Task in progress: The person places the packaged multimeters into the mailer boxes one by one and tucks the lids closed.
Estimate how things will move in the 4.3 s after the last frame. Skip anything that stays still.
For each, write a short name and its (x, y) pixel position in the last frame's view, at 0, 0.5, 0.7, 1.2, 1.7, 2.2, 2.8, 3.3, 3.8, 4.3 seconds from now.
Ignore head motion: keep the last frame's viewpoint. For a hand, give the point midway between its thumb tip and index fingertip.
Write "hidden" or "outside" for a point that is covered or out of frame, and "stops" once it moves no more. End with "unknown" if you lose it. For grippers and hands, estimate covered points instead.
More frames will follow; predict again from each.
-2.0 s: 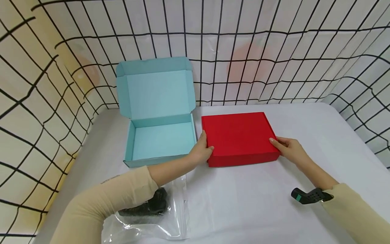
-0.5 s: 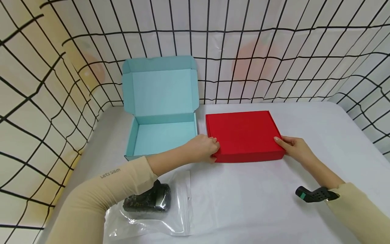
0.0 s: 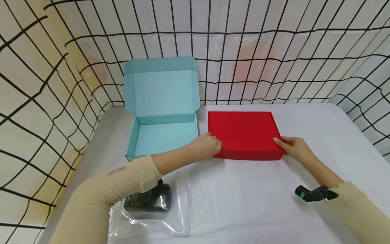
left hand: (214, 151) (215, 151) (215, 151) (215, 146) (216, 141) (194, 144) (154, 152) (160, 187) (157, 198) (156, 199)
right hand: (278, 138) (278, 138) (279, 138) (280, 135) (281, 123) (249, 120) (211, 120) (199, 132) (199, 135) (200, 136)

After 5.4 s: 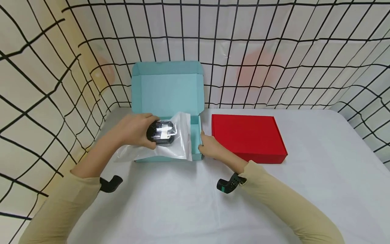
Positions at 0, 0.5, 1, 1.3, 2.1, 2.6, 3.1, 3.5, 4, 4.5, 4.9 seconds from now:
light blue mailer box: (168, 126) (168, 126) (168, 126) (168, 126) (168, 126) (168, 126) (168, 125) (167, 125) (166, 126) (165, 129) (166, 134)
black multimeter in clear plastic bag: (157, 134) (164, 133) (167, 134) (168, 137) stops
left hand: (160, 133) (172, 130) (176, 132) (176, 135) (176, 123) (144, 91) (137, 91) (133, 94) (126, 102) (130, 106) (134, 114)
right hand: (203, 138) (203, 137) (203, 138) (203, 138) (200, 131) (210, 108) (208, 96) (209, 99) (209, 109) (207, 112) (206, 115)

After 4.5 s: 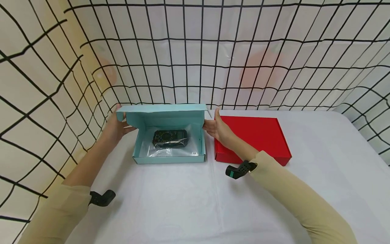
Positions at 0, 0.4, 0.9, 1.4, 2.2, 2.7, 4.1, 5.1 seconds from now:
light blue mailer box: (168, 131) (168, 136) (169, 141) (170, 144) stops
left hand: (133, 107) (137, 115) (139, 133) (138, 142) (136, 158) (136, 160) stops
right hand: (210, 114) (209, 116) (204, 132) (202, 142) (208, 158) (208, 160) (207, 163) (205, 165)

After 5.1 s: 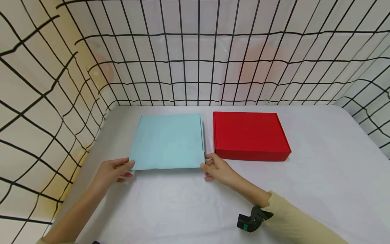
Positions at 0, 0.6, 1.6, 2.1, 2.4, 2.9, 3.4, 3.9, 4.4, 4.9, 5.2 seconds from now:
left hand: (136, 160) (136, 145) (140, 148) (140, 148) (140, 148) (140, 148) (140, 148) (140, 147) (140, 153) stops
right hand: (204, 161) (199, 149) (201, 151) (200, 151) (200, 152) (201, 151) (199, 142) (202, 141) stops

